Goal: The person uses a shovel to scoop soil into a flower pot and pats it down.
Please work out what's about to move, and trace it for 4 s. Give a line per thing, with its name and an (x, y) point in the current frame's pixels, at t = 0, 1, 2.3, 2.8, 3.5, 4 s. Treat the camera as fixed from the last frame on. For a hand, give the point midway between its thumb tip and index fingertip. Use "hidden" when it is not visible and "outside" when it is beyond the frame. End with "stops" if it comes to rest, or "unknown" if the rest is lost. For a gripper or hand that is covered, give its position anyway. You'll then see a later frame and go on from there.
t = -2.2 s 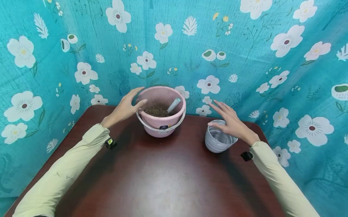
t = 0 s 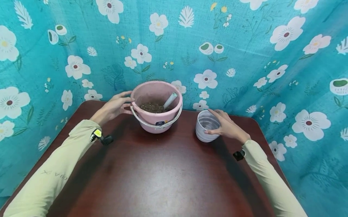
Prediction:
gray ribbed flower pot: (209, 126) (200, 120) stops
right hand: (209, 121) (197, 108) (171, 98) (172, 103) stops

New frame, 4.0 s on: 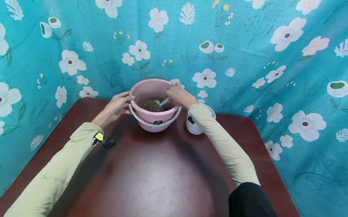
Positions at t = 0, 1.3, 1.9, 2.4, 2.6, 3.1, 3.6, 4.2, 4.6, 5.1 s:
light blue plastic shovel: (163, 103) (163, 96) (177, 92) (192, 93) (198, 96) (210, 103) (212, 111) (209, 111) (211, 101) (203, 83)
right hand: (169, 101) (175, 94) (188, 91) (205, 93) (211, 96) (222, 103) (226, 107) (223, 106) (229, 97) (221, 81)

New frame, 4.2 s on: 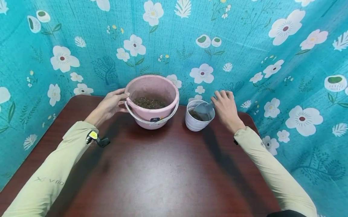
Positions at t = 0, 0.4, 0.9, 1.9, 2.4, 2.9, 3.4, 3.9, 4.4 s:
light blue plastic shovel: (207, 107) (208, 96) (200, 78) (160, 98) (159, 98) (156, 100) stops
right hand: (221, 101) (226, 93) (218, 77) (168, 91) (167, 92) (165, 95) (163, 99) (161, 94) (163, 96)

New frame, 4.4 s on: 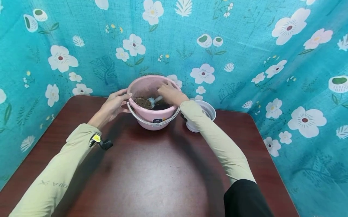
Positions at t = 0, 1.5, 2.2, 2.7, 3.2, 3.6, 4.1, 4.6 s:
light blue plastic shovel: (154, 101) (160, 90) (176, 87) (187, 88) (203, 90) (211, 100) (213, 107) (216, 102)
right hand: (163, 96) (173, 90) (189, 88) (201, 90) (218, 93) (225, 103) (229, 103) (232, 99)

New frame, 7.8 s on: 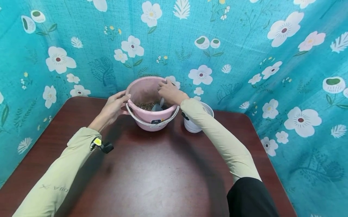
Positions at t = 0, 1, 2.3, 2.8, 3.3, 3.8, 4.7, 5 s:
light blue plastic shovel: (160, 106) (153, 104) (157, 92) (161, 89) (170, 90) (185, 87) (212, 95) (214, 99)
right hand: (165, 97) (159, 100) (168, 86) (172, 86) (182, 86) (198, 87) (225, 95) (227, 98)

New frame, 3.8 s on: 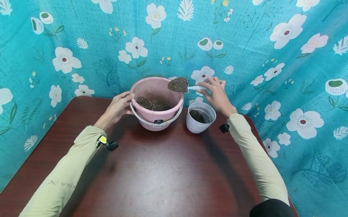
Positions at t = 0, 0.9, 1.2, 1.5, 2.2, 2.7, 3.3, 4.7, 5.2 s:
light blue plastic shovel: (188, 88) (214, 96) (217, 100) (216, 103) (216, 99) (209, 89) (191, 86) (162, 99) (161, 103)
right hand: (201, 88) (227, 96) (229, 99) (230, 99) (231, 94) (225, 88) (206, 84) (171, 90) (170, 94)

